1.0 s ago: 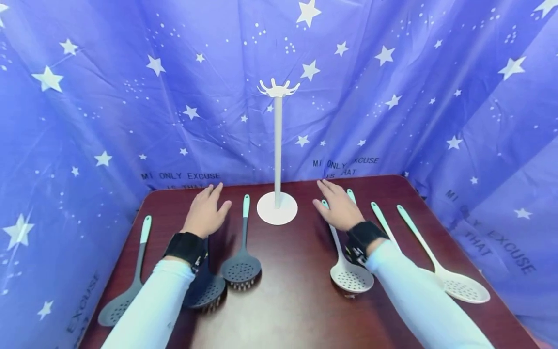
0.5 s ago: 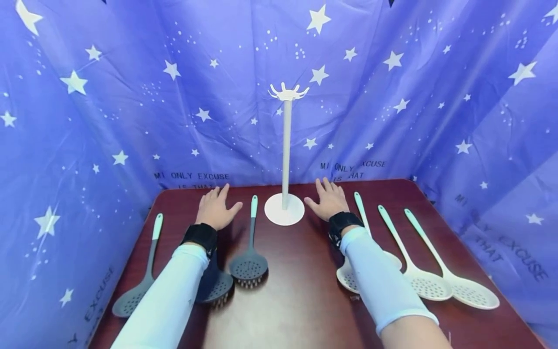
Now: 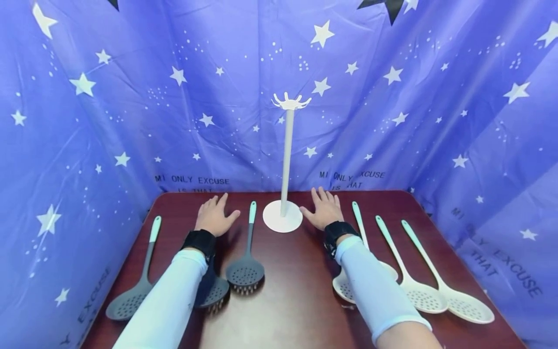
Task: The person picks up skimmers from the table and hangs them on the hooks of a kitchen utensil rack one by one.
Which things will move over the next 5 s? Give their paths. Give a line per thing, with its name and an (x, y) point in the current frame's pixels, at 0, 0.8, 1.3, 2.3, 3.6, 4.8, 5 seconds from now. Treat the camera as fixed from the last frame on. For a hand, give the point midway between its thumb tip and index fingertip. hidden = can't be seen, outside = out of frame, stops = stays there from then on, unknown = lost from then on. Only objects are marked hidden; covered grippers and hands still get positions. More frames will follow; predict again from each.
white skimmer with mint handle: (340, 271) (340, 271) (340, 271) (340, 271) (328, 219) (322, 172) (322, 173)
right hand: (312, 197) (310, 198) (316, 202) (336, 227) (326, 199) (321, 152) (321, 153)

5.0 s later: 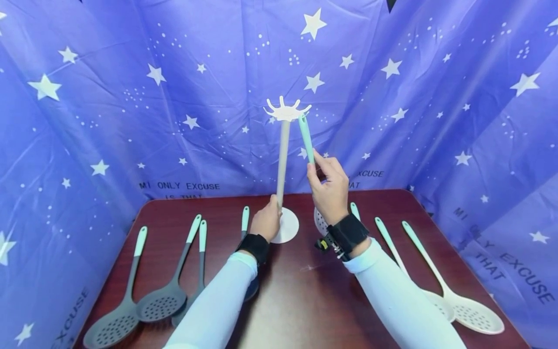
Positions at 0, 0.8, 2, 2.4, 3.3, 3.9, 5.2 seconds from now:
white skimmer with mint handle: (316, 179) (311, 181) (292, 177) stops
white skimmer with mint handle: (366, 247) (366, 247) (366, 247) (366, 247) (368, 252) (369, 252) (352, 200)
left hand: (283, 208) (283, 208) (285, 210) (284, 198) (288, 167) stops
right hand: (315, 156) (312, 169) (337, 179) (358, 200) (373, 249) (375, 250) (361, 208)

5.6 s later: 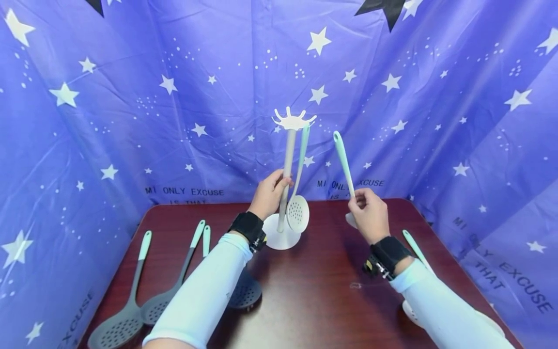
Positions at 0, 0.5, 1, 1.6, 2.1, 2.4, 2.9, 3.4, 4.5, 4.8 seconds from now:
white skimmer with mint handle: (350, 188) (339, 173) (335, 171) (326, 176) (309, 182) stops
white skimmer with mint handle: (406, 288) (406, 288) (406, 288) (406, 288) (406, 288) (406, 288) (406, 288) (406, 288) (405, 283) (396, 271)
right hand: (358, 197) (345, 182) (341, 179) (331, 186) (318, 198) (336, 214) (392, 243) (411, 267) (403, 266) (393, 253)

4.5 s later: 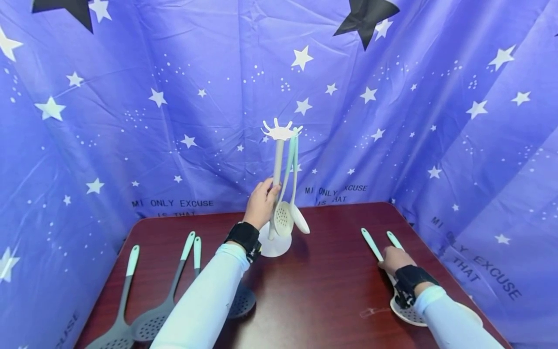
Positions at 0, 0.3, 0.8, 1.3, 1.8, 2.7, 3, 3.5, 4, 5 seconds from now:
white skimmer with mint handle: (391, 279) (381, 268) (362, 247) (357, 242) (349, 233) (324, 220) (318, 215) (309, 207) (304, 205) (298, 207)
right hand: (388, 264) (378, 252) (361, 232) (357, 227) (349, 220) (326, 212) (317, 206) (308, 197) (303, 192) (296, 191)

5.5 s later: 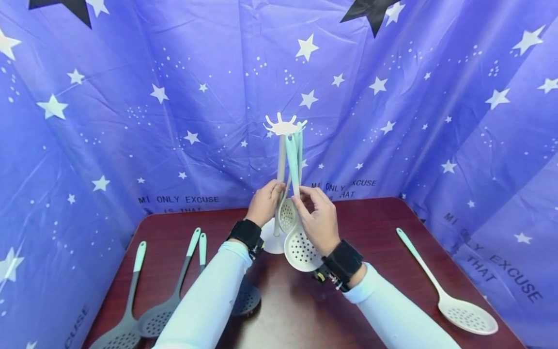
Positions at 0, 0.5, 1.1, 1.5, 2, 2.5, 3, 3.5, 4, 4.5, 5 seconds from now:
white skimmer with mint handle: (298, 207) (286, 200) stops
white skimmer with mint handle: (439, 289) (439, 289) (439, 289) (439, 289) (439, 289) (442, 291) (439, 290) (410, 257) (365, 215) (327, 184) (312, 176)
right hand: (298, 193) (298, 197) (345, 193) (403, 207) (429, 246) (432, 269) (430, 270) (409, 241) (368, 203) (334, 174) (320, 167)

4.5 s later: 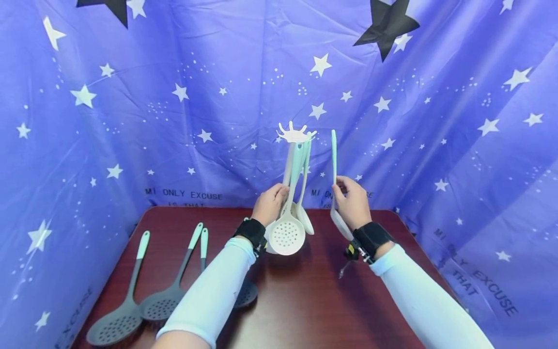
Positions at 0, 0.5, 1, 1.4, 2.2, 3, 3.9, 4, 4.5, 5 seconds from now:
white skimmer with mint handle: (335, 189) (321, 180) (316, 176) (318, 176) (312, 178) (307, 178) (307, 178) (307, 178) hidden hidden
left hand: (293, 188) (293, 189) (292, 191) (293, 189) (294, 191) (293, 189) (290, 192) (289, 192) (268, 198) (158, 232)
right hand: (338, 181) (326, 174) (319, 172) (321, 173) (316, 182) (307, 188) (290, 190) (289, 190) stops

